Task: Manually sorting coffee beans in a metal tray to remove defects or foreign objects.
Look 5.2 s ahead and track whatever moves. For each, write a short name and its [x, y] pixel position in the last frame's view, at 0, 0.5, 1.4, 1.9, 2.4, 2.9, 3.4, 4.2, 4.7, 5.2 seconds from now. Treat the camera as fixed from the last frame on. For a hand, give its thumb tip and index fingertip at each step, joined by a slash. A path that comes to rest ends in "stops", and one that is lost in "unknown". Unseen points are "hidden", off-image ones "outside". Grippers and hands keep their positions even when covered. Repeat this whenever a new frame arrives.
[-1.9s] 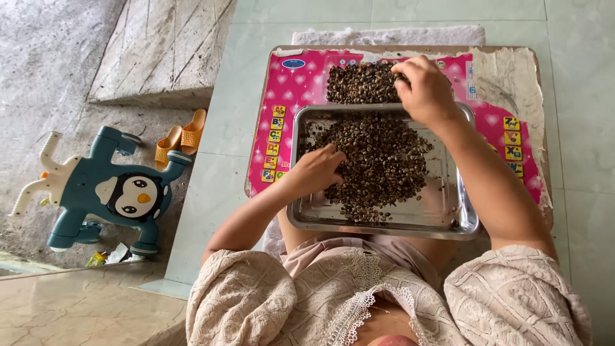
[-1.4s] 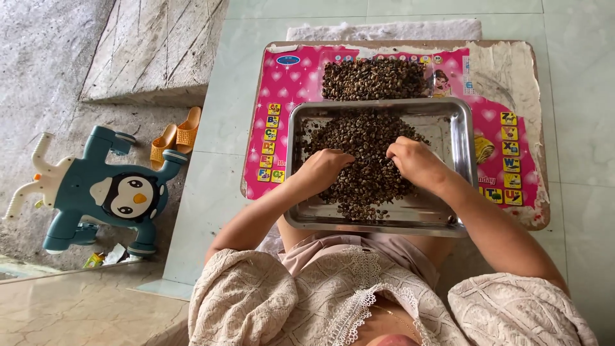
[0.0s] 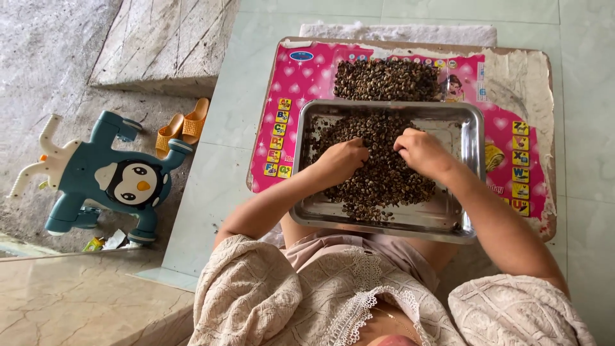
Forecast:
left hand: [358, 167]/[362, 160] [362, 158]/[366, 156] [374, 125]/[374, 119] [352, 153]/[363, 151] [357, 165]/[360, 161] [364, 151]/[371, 153] [363, 143]/[364, 129] [351, 144]/[365, 130] [357, 101]/[376, 86] [359, 153]/[363, 141]
right hand: [402, 149]/[398, 148] [399, 157]/[397, 153] [404, 115]/[402, 104] [406, 150]/[400, 147] [406, 161]/[401, 160] [402, 152]/[396, 152] [400, 123]/[396, 113] [392, 135]/[388, 133] [391, 109]/[384, 110] [386, 146]/[381, 134]

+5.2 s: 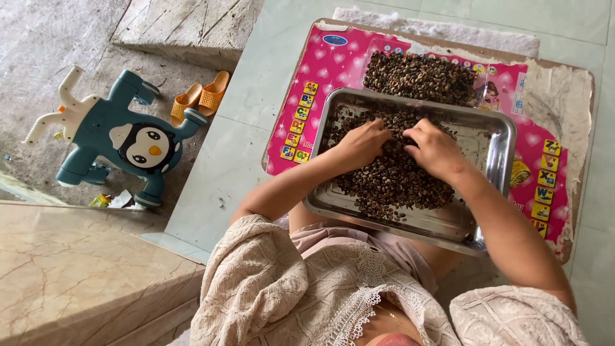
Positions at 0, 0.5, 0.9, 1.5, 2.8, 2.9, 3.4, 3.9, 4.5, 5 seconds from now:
left hand: [379, 149]/[385, 137] [386, 139]/[392, 139] [387, 139]/[396, 139] [399, 105]/[413, 109] [389, 143]/[387, 142] [389, 137]/[386, 140] [412, 127]/[420, 106] [388, 150]/[386, 147] [398, 138]/[394, 141] [383, 157]/[386, 138]
right hand: [409, 146]/[405, 134] [416, 140]/[412, 136] [418, 140]/[413, 137] [424, 117]/[413, 115] [412, 145]/[406, 143] [413, 144]/[405, 142] [439, 98]/[432, 82] [407, 144]/[406, 144] [414, 136]/[410, 135] [417, 130]/[414, 122]

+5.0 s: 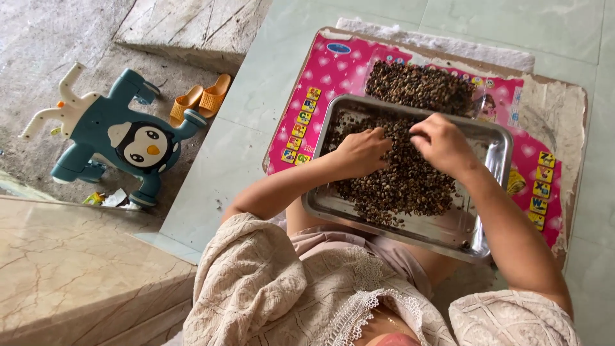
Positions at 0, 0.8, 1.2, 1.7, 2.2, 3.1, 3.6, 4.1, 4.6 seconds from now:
left hand: [383, 166]/[386, 147] [380, 154]/[389, 147] [387, 158]/[385, 157] [415, 93]/[416, 92] [384, 155]/[387, 150] [391, 141]/[405, 149] [384, 140]/[401, 148] [391, 141]/[401, 152] [390, 141]/[399, 152]
right hand: [416, 140]/[413, 132] [404, 147]/[399, 144] [402, 150]/[398, 149] [444, 88]/[439, 80] [410, 150]/[409, 145] stops

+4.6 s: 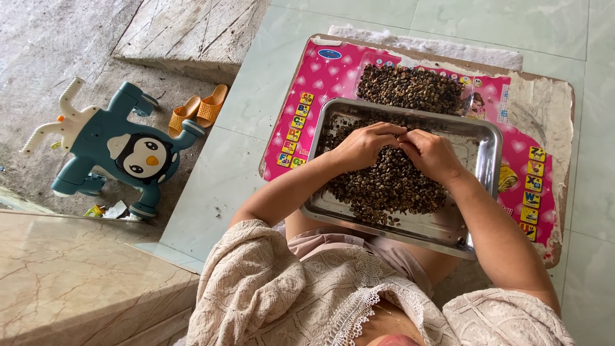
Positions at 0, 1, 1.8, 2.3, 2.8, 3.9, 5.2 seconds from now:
left hand: [383, 136]/[393, 147] [379, 137]/[396, 147] [377, 135]/[396, 146] [381, 133]/[391, 148] [387, 133]/[390, 145] [378, 150]/[380, 144] [392, 96]/[396, 81]
right hand: [401, 143]/[402, 143] [403, 143]/[404, 141] [403, 144]/[402, 141] [403, 142]/[402, 140] [408, 140]/[406, 138] [406, 145]/[406, 142] [425, 92]/[420, 78]

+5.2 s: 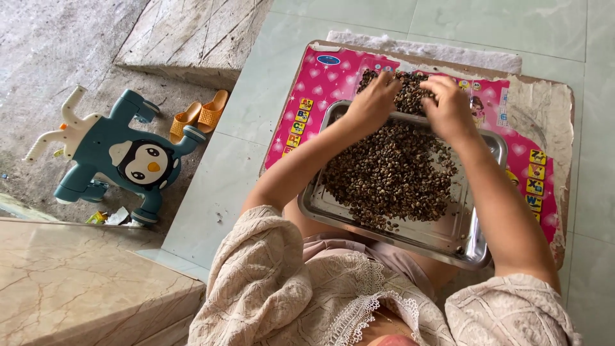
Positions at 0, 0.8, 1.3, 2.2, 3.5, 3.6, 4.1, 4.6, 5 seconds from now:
left hand: [393, 102]/[397, 87] [393, 151]/[387, 151] [397, 140]/[397, 142] [379, 144]/[385, 145] [367, 177]/[374, 158] [366, 172]/[372, 163] [357, 168]/[360, 169] [383, 144]/[388, 139] [366, 156]/[369, 139]
right hand: [426, 98]/[421, 84] [400, 145]/[398, 142] [402, 136]/[401, 135] [406, 145]/[404, 142] [428, 102]/[450, 75] [415, 121]/[425, 96] [410, 163]/[407, 157] [413, 139]/[408, 137] [441, 146]/[444, 127]

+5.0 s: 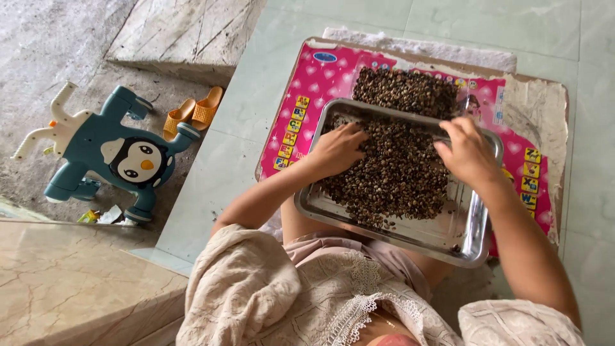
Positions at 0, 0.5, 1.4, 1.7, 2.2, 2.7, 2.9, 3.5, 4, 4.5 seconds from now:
left hand: [364, 154]/[367, 136] [372, 188]/[383, 157] [365, 219]/[373, 178] [377, 172]/[388, 159] [358, 185]/[362, 133] [381, 155]/[393, 146] [383, 169]/[381, 155] [382, 156]/[395, 155] [389, 158]/[394, 158] [392, 163]/[394, 159]
right hand: [439, 143]/[441, 124] [396, 196]/[398, 153] [389, 228]/[395, 184] [398, 182]/[388, 173] [406, 187]/[421, 147] [405, 164]/[398, 154] [409, 159]/[408, 148] [399, 153]/[394, 151] stops

